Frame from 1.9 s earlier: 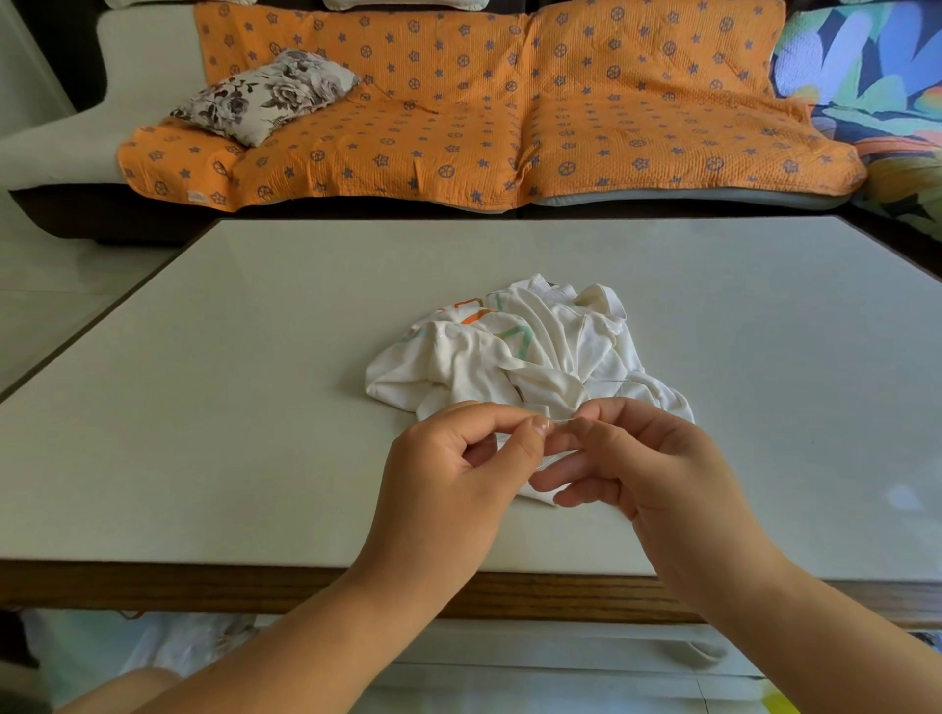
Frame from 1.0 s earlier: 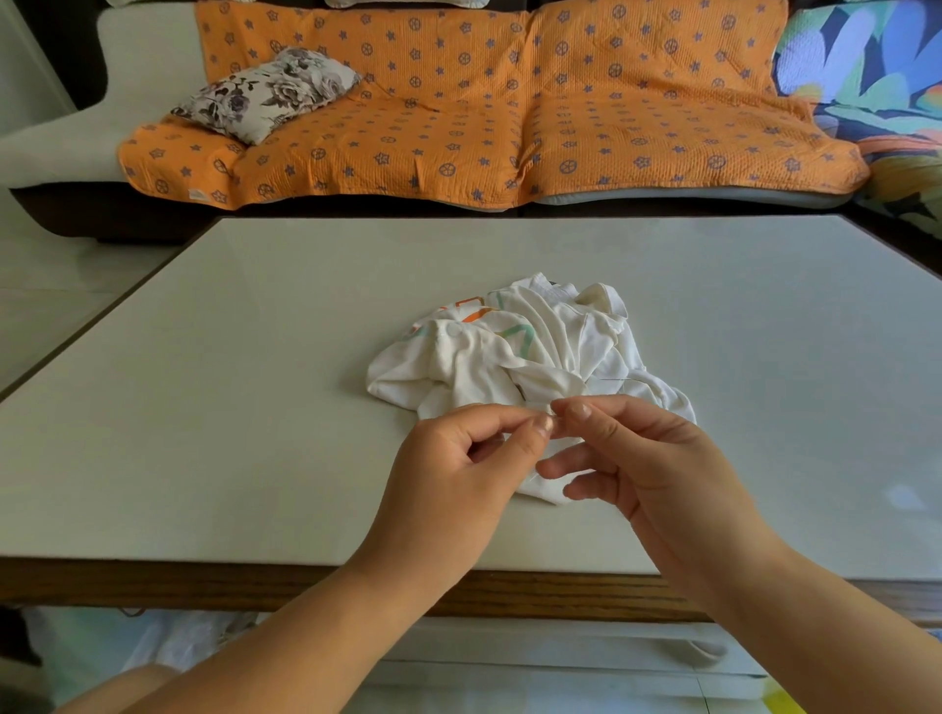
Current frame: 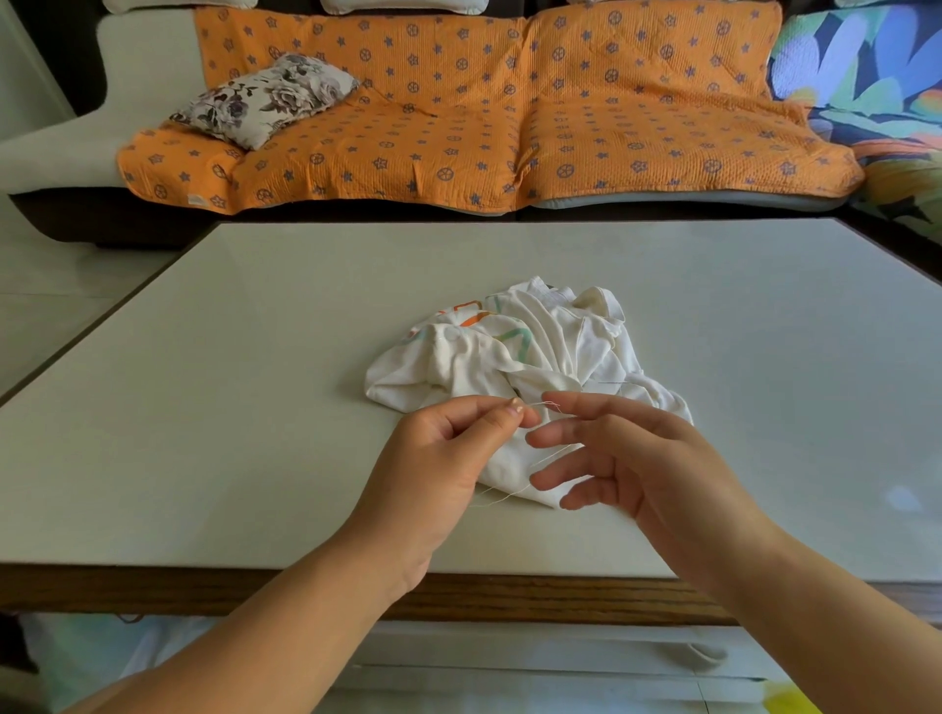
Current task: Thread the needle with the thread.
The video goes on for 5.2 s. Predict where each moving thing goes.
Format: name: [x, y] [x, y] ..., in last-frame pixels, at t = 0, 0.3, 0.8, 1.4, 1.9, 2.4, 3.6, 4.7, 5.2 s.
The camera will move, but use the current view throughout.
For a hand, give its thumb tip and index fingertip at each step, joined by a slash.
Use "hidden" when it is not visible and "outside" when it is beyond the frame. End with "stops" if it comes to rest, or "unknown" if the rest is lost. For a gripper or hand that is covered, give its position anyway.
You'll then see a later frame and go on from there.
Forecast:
white sewing thread: [542, 406] [539, 413] [535, 427] [548, 414] [555, 433] [557, 436] [558, 408] [553, 415] [544, 431]
left hand: [508, 403]/[536, 417] [514, 408]/[542, 419] [518, 405]/[543, 412] [532, 409]/[558, 406] [523, 411]/[551, 417] [518, 407]/[545, 413] [508, 402]/[533, 409] [515, 406]/[540, 411] [518, 404]/[545, 411]
right hand: [574, 437]/[542, 405] [567, 426]/[548, 395] [549, 461]/[521, 462] [573, 424]/[551, 428] [575, 409]/[566, 420] [585, 401]/[572, 413] [586, 416]/[556, 386] [587, 414]/[566, 379] [549, 441]/[536, 401]

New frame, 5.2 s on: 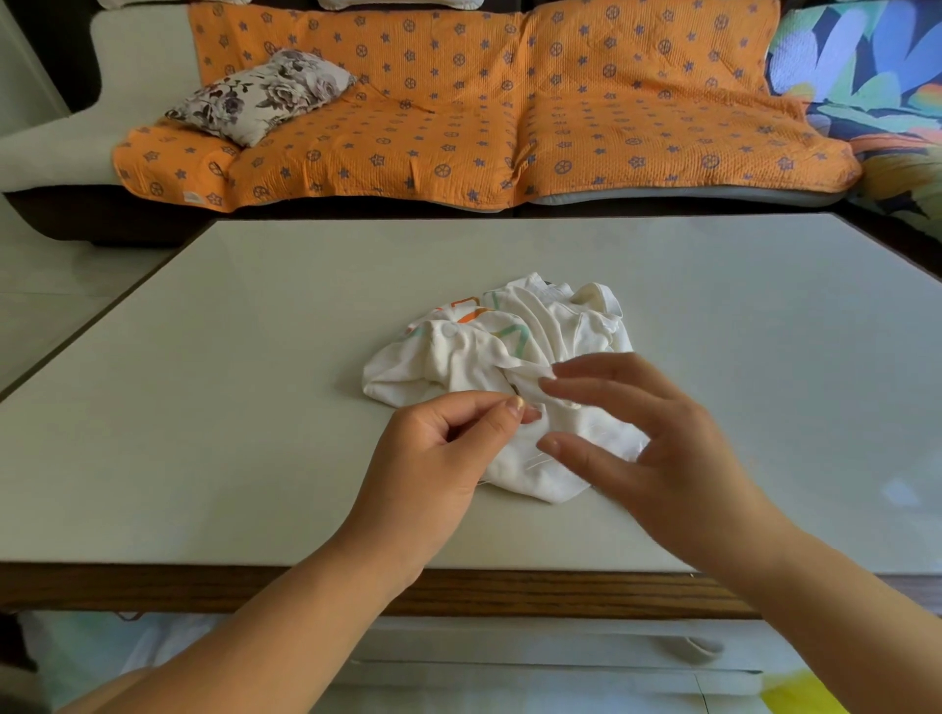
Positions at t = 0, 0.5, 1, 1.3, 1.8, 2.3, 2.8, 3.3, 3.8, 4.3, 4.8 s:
white sewing thread: [542, 427] [555, 426] [514, 429] [513, 327] [498, 353] [531, 364] [545, 368] [540, 367] [529, 368] [538, 378] [544, 383]
thin sewing needle: [524, 400] [533, 417] hidden hidden hidden hidden hidden hidden hidden hidden hidden
left hand: [515, 400]/[542, 406] [521, 415]/[550, 429] [455, 373]/[474, 394] [383, 331]/[402, 345] [345, 355]/[354, 367] [543, 399]/[544, 327] [536, 362]/[552, 380] [520, 370]/[531, 389] [519, 354]/[535, 358] [527, 389]/[548, 367] [537, 386]/[551, 374]
right hand: [546, 437]/[533, 396] [581, 399]/[569, 411] [648, 324]/[636, 328] [690, 298]/[676, 310] [683, 324]/[674, 340] [542, 357]/[541, 365] [557, 358]/[553, 370] [553, 362]/[549, 372] [540, 366]/[538, 381] [539, 376]/[547, 399] [550, 383]/[556, 401]

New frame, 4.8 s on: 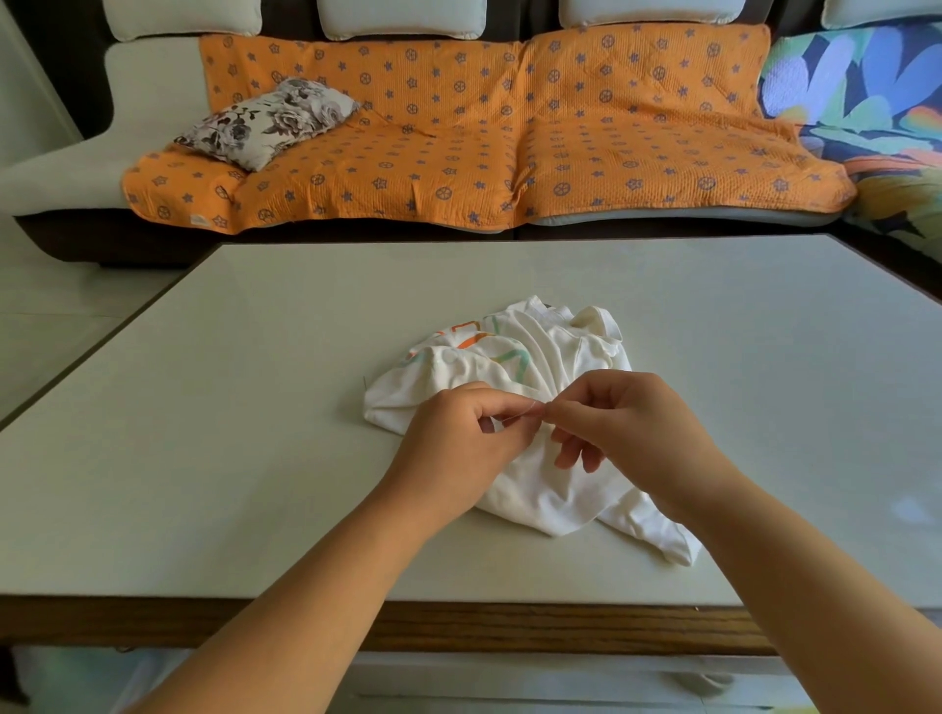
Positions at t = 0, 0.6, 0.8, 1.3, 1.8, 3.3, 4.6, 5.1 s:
white sewing thread: [543, 412] [531, 400] [534, 404] [529, 419] [527, 417] [517, 427] [524, 421] [530, 418]
left hand: [537, 415]/[550, 403] [526, 407]/[542, 412] [527, 410]/[545, 422] [525, 425]/[538, 437] [510, 409]/[526, 422] [519, 430]/[511, 450] [513, 414]/[523, 424] [524, 414]/[532, 418]
right hand: [549, 413]/[555, 430] [547, 406]/[520, 412] [542, 409]/[525, 418] [536, 421]/[534, 434] [537, 417]/[532, 431] [530, 430]/[541, 440] [540, 428]/[536, 421] [540, 418]/[541, 423]

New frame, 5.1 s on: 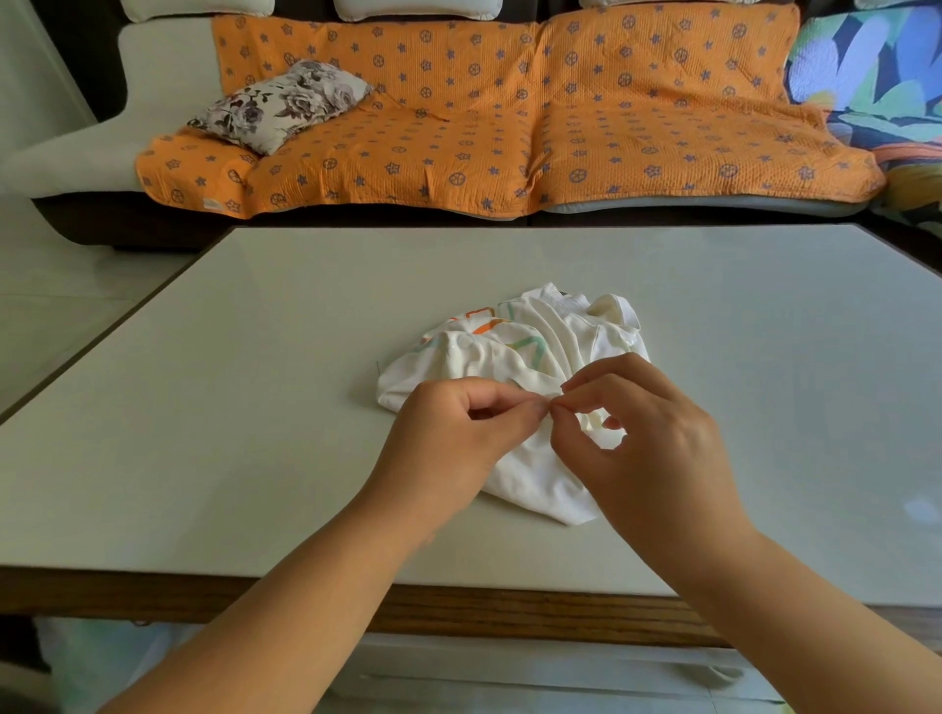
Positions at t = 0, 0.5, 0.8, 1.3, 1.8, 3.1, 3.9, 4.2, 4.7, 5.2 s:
white sewing thread: [549, 403] [554, 400] [555, 402] [548, 401] [550, 402] [483, 476] [553, 409] [558, 413] [551, 408] [552, 428]
left hand: [543, 399]/[551, 403] [551, 397]/[557, 406] [540, 406]/[558, 412] [538, 407]/[554, 413] [540, 399]/[556, 404] [552, 410]/[559, 416] [542, 400]/[562, 386] [562, 417]/[572, 407] [551, 412]/[566, 425] [551, 425]/[563, 441]
right hand: [559, 403]/[561, 409] [569, 402]/[566, 409] [567, 402]/[562, 409] [561, 413]/[555, 417] [563, 412]/[557, 413] [559, 427]/[539, 410] [572, 416]/[559, 419] [569, 415]/[562, 426] [571, 411]/[541, 417] [562, 427]/[554, 439]

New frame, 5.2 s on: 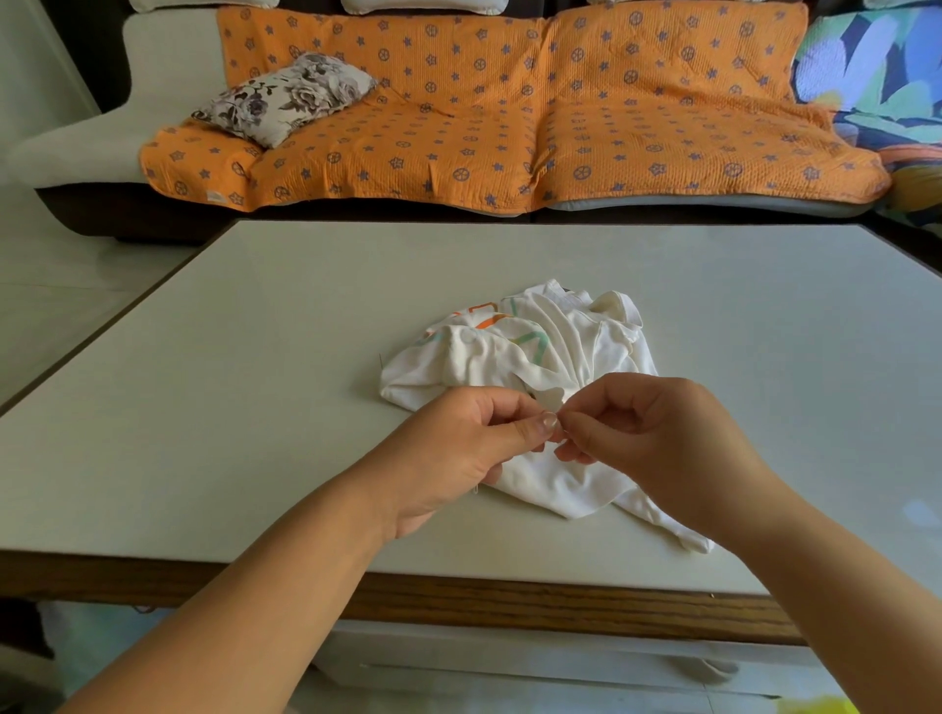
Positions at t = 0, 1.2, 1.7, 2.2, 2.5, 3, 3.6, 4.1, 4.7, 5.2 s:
white sewing thread: [555, 421] [552, 412] [547, 425] [545, 423] [553, 415] [550, 397] [540, 402] [556, 399] [554, 400] [548, 404]
left hand: [554, 419]/[566, 435] [547, 405]/[553, 419] [552, 431]/[556, 436] [552, 431]/[555, 438] [553, 416]/[557, 408] [528, 392]/[535, 403] [536, 396]/[546, 404] [540, 399]/[556, 402] [546, 404]/[560, 401] [539, 408]/[550, 411]
right hand: [564, 420]/[557, 433] [565, 415]/[579, 425] [560, 420]/[574, 434] [555, 429]/[571, 434] [562, 421]/[573, 424] [582, 392]/[582, 381] [553, 412]/[548, 406] [567, 407]/[563, 413] [567, 410]/[560, 411] [566, 414]/[553, 409]

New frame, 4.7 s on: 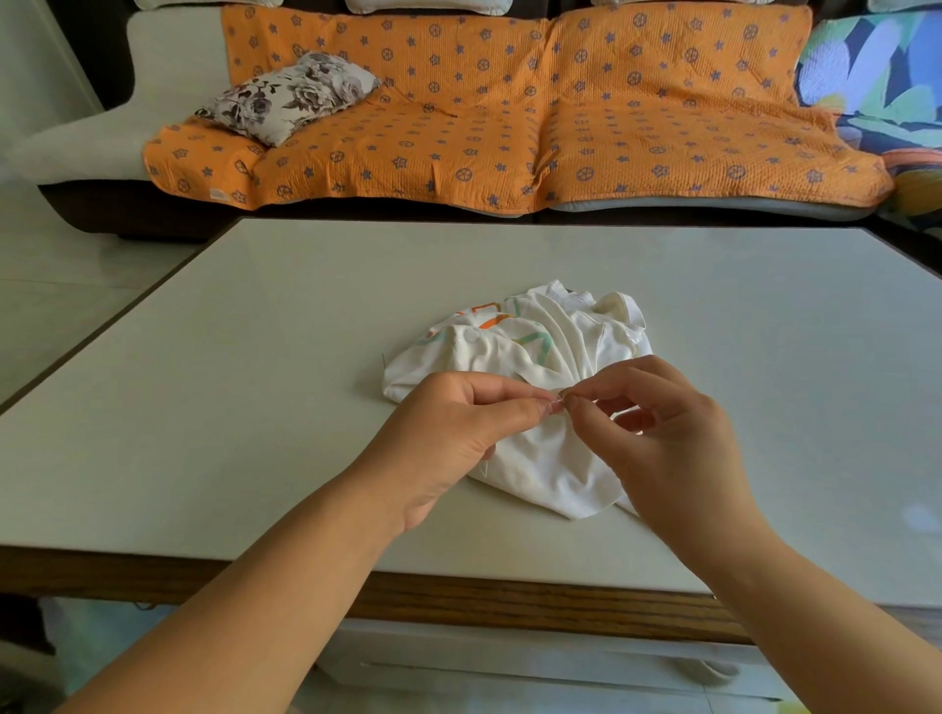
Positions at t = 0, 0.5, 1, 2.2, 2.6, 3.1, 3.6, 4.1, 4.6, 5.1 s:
white sewing thread: [559, 400] [553, 404] [551, 406] [481, 473] [481, 473] [483, 479] [483, 474] [552, 410] [538, 376] [429, 349]
left hand: [551, 404]/[565, 402] [543, 408]/[555, 411] [549, 402]/[556, 405] [545, 403]/[546, 410] [543, 400]/[546, 407] [554, 408]/[555, 414] [541, 404]/[546, 410] [548, 405]/[558, 413] [480, 343]/[490, 345] [389, 290]/[400, 280]
right hand: [571, 410]/[565, 411] [571, 414]/[558, 409] [567, 414]/[554, 405] [559, 417]/[547, 403] [557, 422]/[545, 403] [570, 419]/[561, 419] [558, 418]/[546, 388] [573, 404]/[565, 413] [612, 414]/[606, 432] [693, 430]/[692, 452]

